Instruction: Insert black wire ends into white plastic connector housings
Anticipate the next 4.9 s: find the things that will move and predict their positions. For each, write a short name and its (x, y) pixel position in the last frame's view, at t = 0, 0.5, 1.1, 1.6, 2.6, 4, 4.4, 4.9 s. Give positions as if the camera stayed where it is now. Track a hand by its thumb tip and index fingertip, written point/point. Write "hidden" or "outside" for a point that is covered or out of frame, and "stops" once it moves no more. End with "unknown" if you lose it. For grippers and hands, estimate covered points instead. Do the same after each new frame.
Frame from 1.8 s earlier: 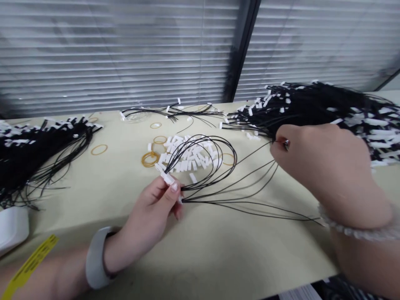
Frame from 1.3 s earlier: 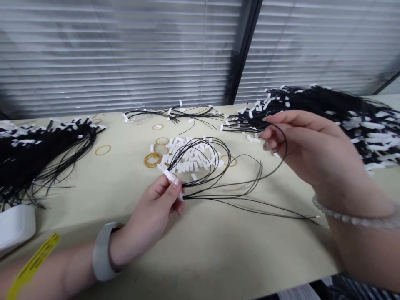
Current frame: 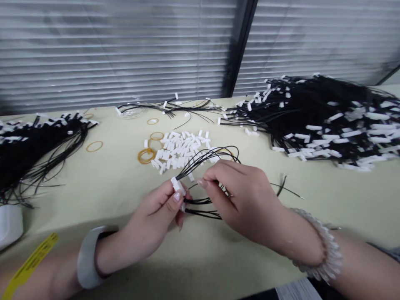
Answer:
black wire harness with white connectors: (201, 182) (200, 181) (200, 181) (200, 182) (201, 198) (191, 170) (200, 181) (199, 189)
left hand: (187, 190)/(189, 201) (187, 190)/(188, 203) (185, 190)/(188, 205) (185, 190)/(187, 205) (185, 193)/(186, 211) (167, 173)/(171, 185) (179, 182)/(185, 195) (182, 192)/(188, 205)
right hand: (211, 182)/(207, 189) (210, 181)/(206, 189) (208, 183)/(206, 191) (207, 184)/(205, 190) (207, 198)/(206, 206) (261, 133)/(254, 129) (231, 162)/(230, 129) (205, 184)/(209, 199)

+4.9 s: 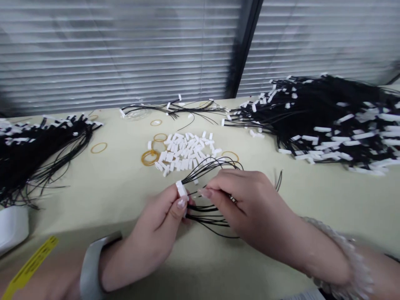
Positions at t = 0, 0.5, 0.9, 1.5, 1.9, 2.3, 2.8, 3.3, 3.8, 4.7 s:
black wire harness with white connectors: (204, 193) (206, 198) (206, 200) (205, 192) (202, 173) (201, 173) (203, 171) (195, 166) (202, 181) (200, 187)
left hand: (187, 196)/(193, 209) (188, 202)/(198, 209) (190, 205)/(193, 218) (187, 193)/(190, 208) (171, 177)/(177, 188) (172, 179)/(179, 189) (174, 174)/(178, 187) (169, 175)/(171, 184) (179, 182)/(183, 197) (185, 186)/(188, 203)
right hand: (211, 188)/(215, 204) (208, 194)/(220, 210) (206, 195)/(215, 211) (211, 186)/(210, 193) unknown

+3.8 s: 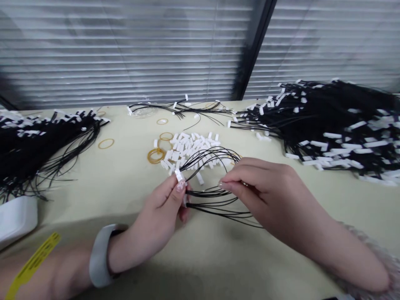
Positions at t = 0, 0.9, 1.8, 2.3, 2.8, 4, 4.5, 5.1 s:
black wire harness with white connectors: (209, 182) (208, 188) (213, 183) (203, 181) (198, 175) (201, 171) (204, 168) (214, 184)
left hand: (187, 182)/(189, 197) (192, 186)/(195, 203) (185, 179)/(187, 193) (180, 175)/(184, 188) (176, 171)/(179, 182) (180, 173)/(180, 184) (180, 174)/(182, 184) (188, 182)/(193, 195)
right hand: (230, 181)/(224, 191) (221, 186)/(214, 192) (241, 157)/(241, 162) (222, 209)/(231, 218) (223, 204)/(235, 219) (223, 212)/(244, 226) unknown

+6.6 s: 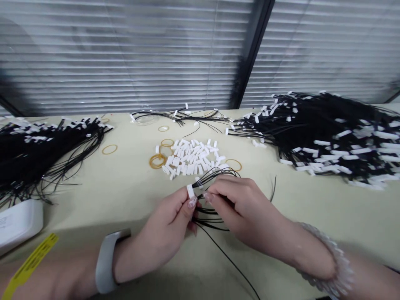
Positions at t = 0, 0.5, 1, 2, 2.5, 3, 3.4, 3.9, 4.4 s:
black wire harness with white connectors: (208, 200) (197, 175) (198, 165) (209, 193) (209, 194) (210, 197) (208, 206) (204, 185) (208, 188)
left hand: (198, 198)/(202, 214) (176, 173)/(177, 182) (173, 172)/(175, 180) (188, 187)/(192, 198) (190, 188)/(193, 201) (191, 190)/(193, 205) (197, 196)/(197, 213) (183, 180)/(186, 195) (185, 182)/(188, 197)
right hand: (211, 195)/(216, 210) (226, 199)/(226, 195) (253, 168)/(249, 151) (224, 185)/(225, 196) (225, 186)/(223, 197) (224, 190)/(216, 196) (216, 201)/(209, 210) (232, 225)/(213, 239) (304, 128)/(315, 123)

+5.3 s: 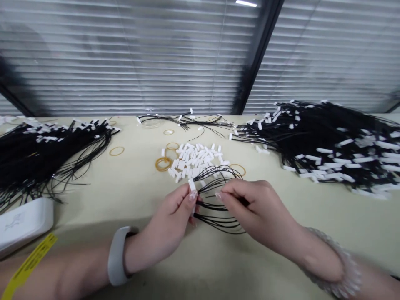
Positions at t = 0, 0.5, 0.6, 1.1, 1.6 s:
left hand: (198, 192)/(201, 206) (201, 195)/(204, 209) (201, 196)/(203, 210) (204, 197)/(206, 212) (206, 199)/(207, 215)
right hand: (222, 194)/(227, 208) (222, 197)/(237, 213) stops

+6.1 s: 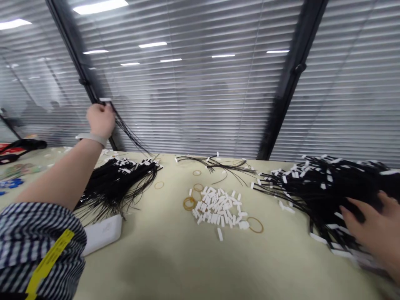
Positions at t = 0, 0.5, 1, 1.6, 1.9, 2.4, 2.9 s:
black wire harness with white connectors: hidden (212, 198) (232, 246) (253, 284) (245, 272) (250, 277) (252, 280)
small white connector housing: hidden hidden hidden hidden (223, 226) (220, 242) (219, 247)
right hand: (345, 206)/(351, 198) (233, 207)/(235, 180) (230, 253)/(225, 261) (217, 232)/(222, 234) (222, 230)/(226, 232) (229, 241)/(227, 248) (223, 246)/(219, 247)

